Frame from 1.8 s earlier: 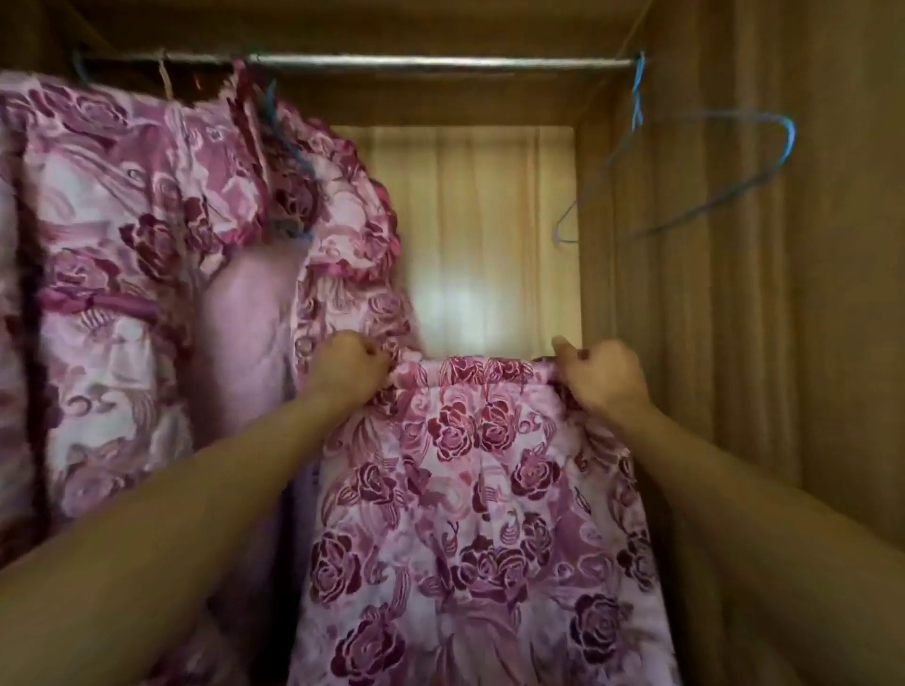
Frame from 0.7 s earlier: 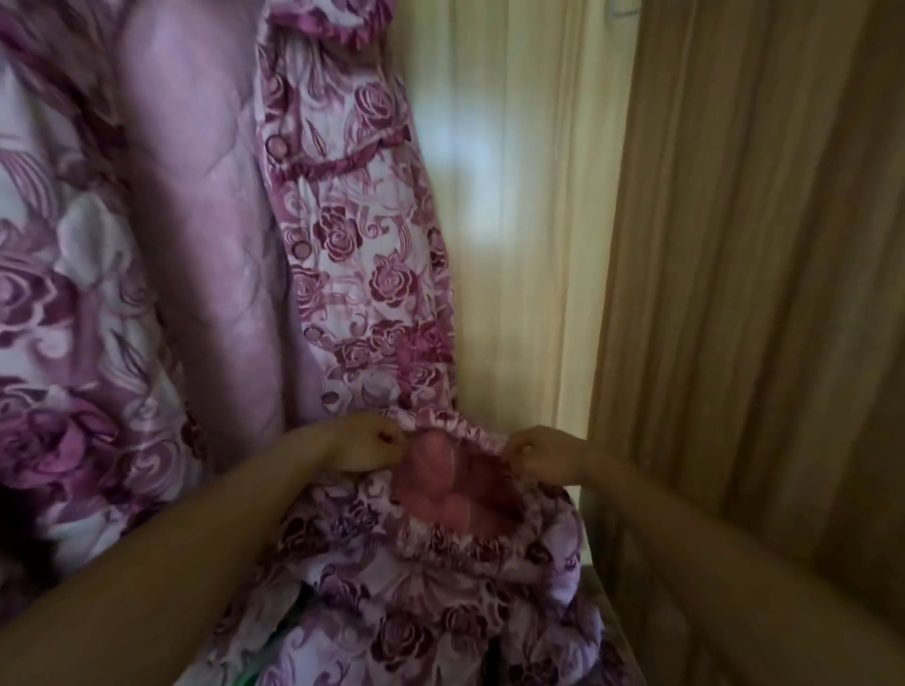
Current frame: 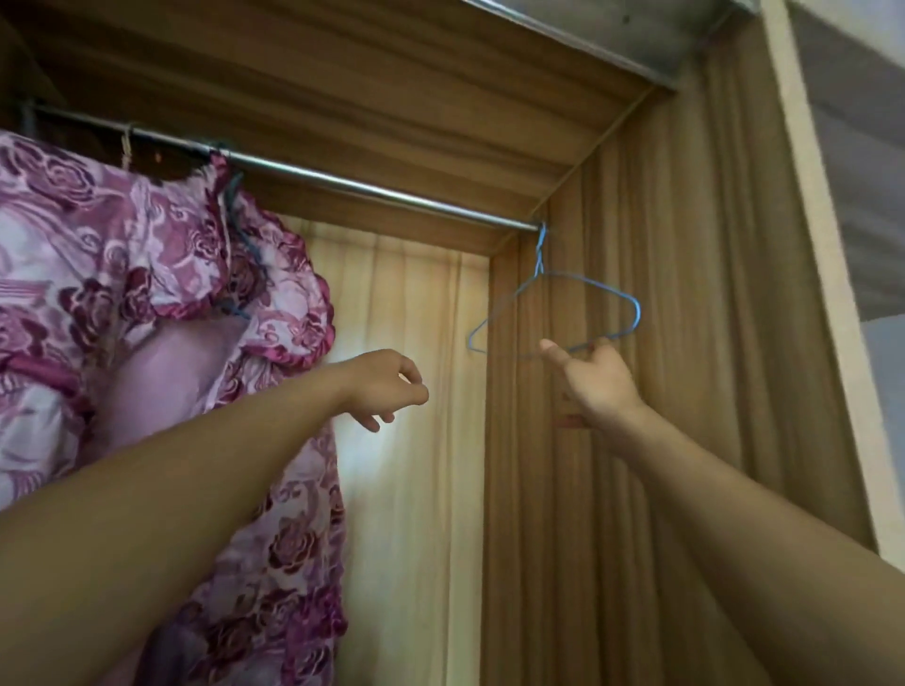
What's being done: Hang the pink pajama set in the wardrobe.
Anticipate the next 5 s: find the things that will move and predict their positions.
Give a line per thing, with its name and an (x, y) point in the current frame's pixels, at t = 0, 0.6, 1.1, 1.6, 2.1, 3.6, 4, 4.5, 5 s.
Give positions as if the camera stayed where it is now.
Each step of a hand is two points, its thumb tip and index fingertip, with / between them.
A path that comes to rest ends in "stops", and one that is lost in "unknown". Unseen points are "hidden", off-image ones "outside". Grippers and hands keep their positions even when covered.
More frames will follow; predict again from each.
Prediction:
blue wire hanger: (549, 308) (544, 303) (537, 308) (510, 266) (414, 377) (373, 653) (388, 629) (438, 600) (418, 578)
left hand: (426, 391)/(425, 385) (391, 383)/(403, 372) (383, 402)/(397, 397) (373, 401)/(389, 399) (378, 395)/(357, 390) (393, 647)/(383, 684) outside outside/(289, 672) (274, 592)/(281, 548)
right hand: (541, 338)/(565, 351) (594, 310)/(628, 285) (593, 324)/(578, 334) (605, 276)/(580, 306) (580, 345)/(568, 373) outside/(420, 649) (432, 633)/(464, 629) (483, 606)/(501, 619) (458, 590)/(483, 593)

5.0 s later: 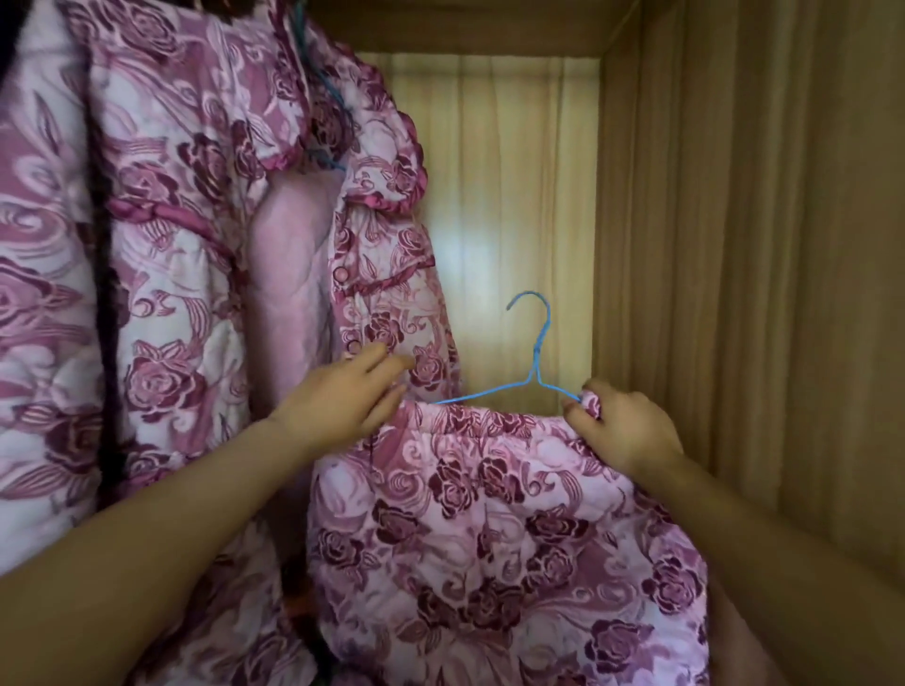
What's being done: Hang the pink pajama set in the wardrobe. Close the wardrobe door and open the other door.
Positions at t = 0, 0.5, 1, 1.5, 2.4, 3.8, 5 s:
pink floral pajama pants: (509, 552) (514, 467) (598, 348) (675, 243) (656, 270) outside outside
blue wire hanger: (526, 393) (491, 313) (570, 172) outside (635, 70) hidden hidden
left hand: (405, 392)/(406, 365) (430, 317)/(410, 321) (489, 237)/(472, 237) (625, 122)/(585, 100) (641, 203)/(618, 165) outside outside
right hand: (565, 406)/(590, 410) (578, 361)/(607, 348) (678, 168)/(722, 142) outside (728, 55)/(751, 15) (220, 651)/(232, 613) (168, 573)/(248, 371)

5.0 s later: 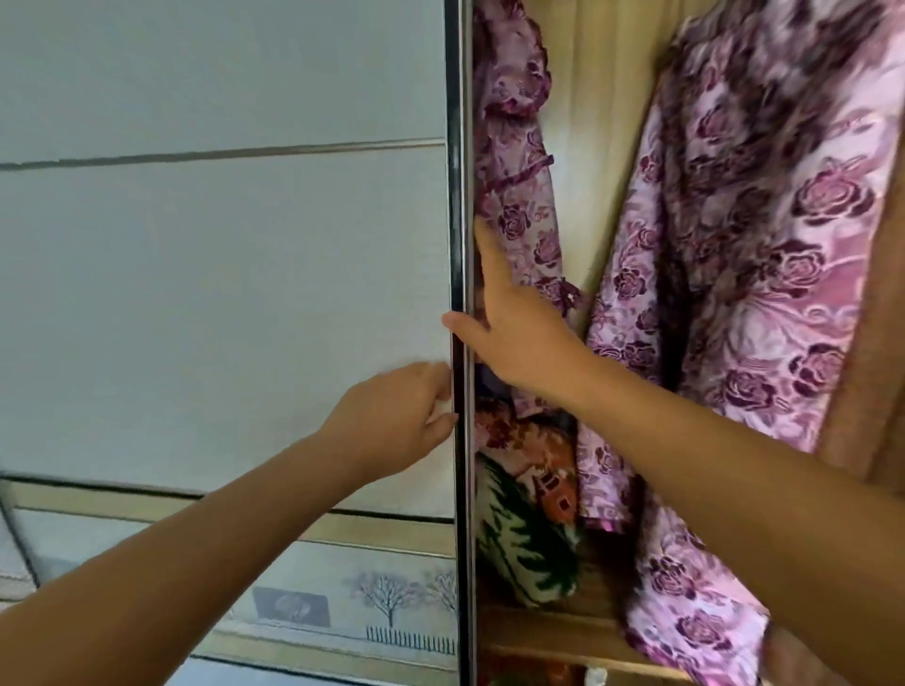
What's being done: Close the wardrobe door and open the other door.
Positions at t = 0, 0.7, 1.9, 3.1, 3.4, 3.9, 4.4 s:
white sliding wardrobe door: (226, 347) (484, 328) (331, 429) stops
left hand: (456, 409)/(442, 401) (592, 494)/(668, 420) (609, 602)/(618, 535) outside outside (50, 602)/(69, 582) (25, 595)/(54, 575)
right hand: (446, 314)/(479, 217) (701, 387)/(783, 241) (702, 535)/(700, 473) outside/(210, 656) (158, 683)/(175, 645) (121, 623)/(152, 600) (74, 591)/(130, 568)

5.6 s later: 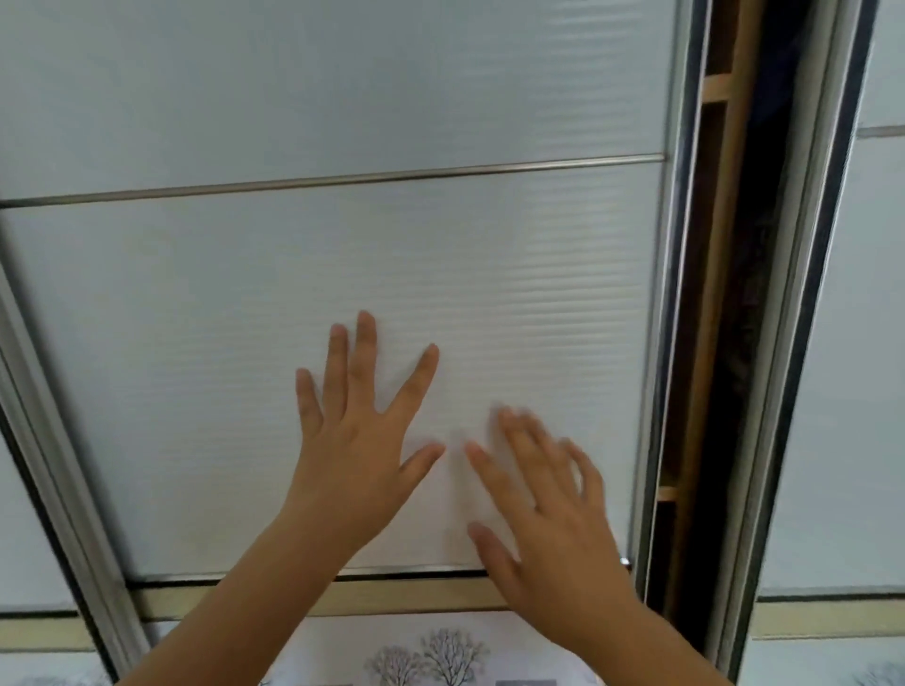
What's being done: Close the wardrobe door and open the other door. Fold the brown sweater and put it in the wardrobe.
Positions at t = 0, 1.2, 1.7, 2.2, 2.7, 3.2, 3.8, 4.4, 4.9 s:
white sliding wardrobe door: (368, 382) (168, 400) (102, 413) (101, 441) (101, 441) hidden hidden hidden hidden
left hand: (439, 440)/(419, 346) (295, 326)/(255, 227) (147, 335)/(118, 248) (27, 429)/outside outside unknown
right hand: (476, 519)/(482, 435) (264, 420)/(297, 358) (146, 440)/(175, 373) (134, 468)/(129, 406) outside unknown

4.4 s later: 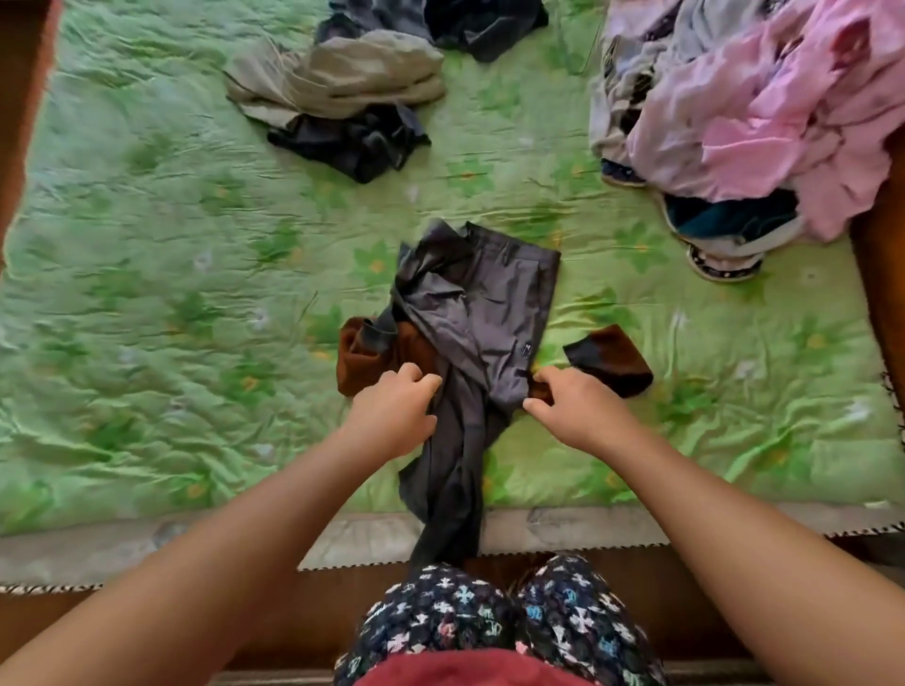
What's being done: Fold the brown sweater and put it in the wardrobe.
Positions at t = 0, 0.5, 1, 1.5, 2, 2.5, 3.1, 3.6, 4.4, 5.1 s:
gray trousers: (467, 347) (467, 347) (472, 338) (446, 321) (187, 217) (161, 290) (112, 254) (183, 278) (204, 301) (204, 301)
brown sweater with gray trim: (403, 354) (403, 354) (403, 354) (403, 354) (403, 354) (403, 354) (403, 354) (403, 354) (423, 337) (422, 337)
left hand: (434, 414)/(436, 374) (436, 386)/(455, 347) (471, 363)/(466, 341) (407, 275)/(412, 262) (22, 131)/(8, 118) outside outside (98, 254)/(68, 250) (370, 416)/(381, 409) (390, 402)/(391, 396)
right hand: (523, 400)/(536, 383) (474, 383)/(495, 351) (505, 350)/(498, 344) (433, 256)/(436, 249) (349, 269)/(358, 243) (268, 272)/(277, 250) (40, 199)/(24, 180) (192, 238)/(206, 224) (432, 346)/(427, 328) (444, 344)/(439, 346)

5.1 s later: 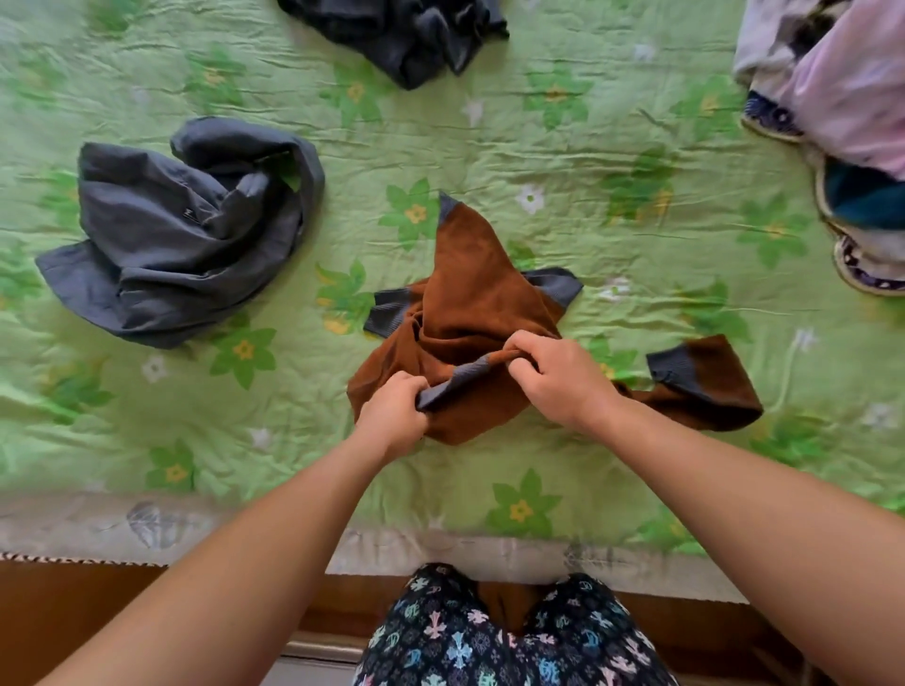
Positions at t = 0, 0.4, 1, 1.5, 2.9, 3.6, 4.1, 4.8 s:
brown sweater with gray trim: (474, 332) (528, 328) (594, 39) outside outside (551, 279) (547, 299) (551, 292)
left hand: (423, 415)/(427, 409) (414, 368)/(382, 287) unknown
right hand: (514, 360)/(505, 359) (597, 291)/(631, 250) unknown

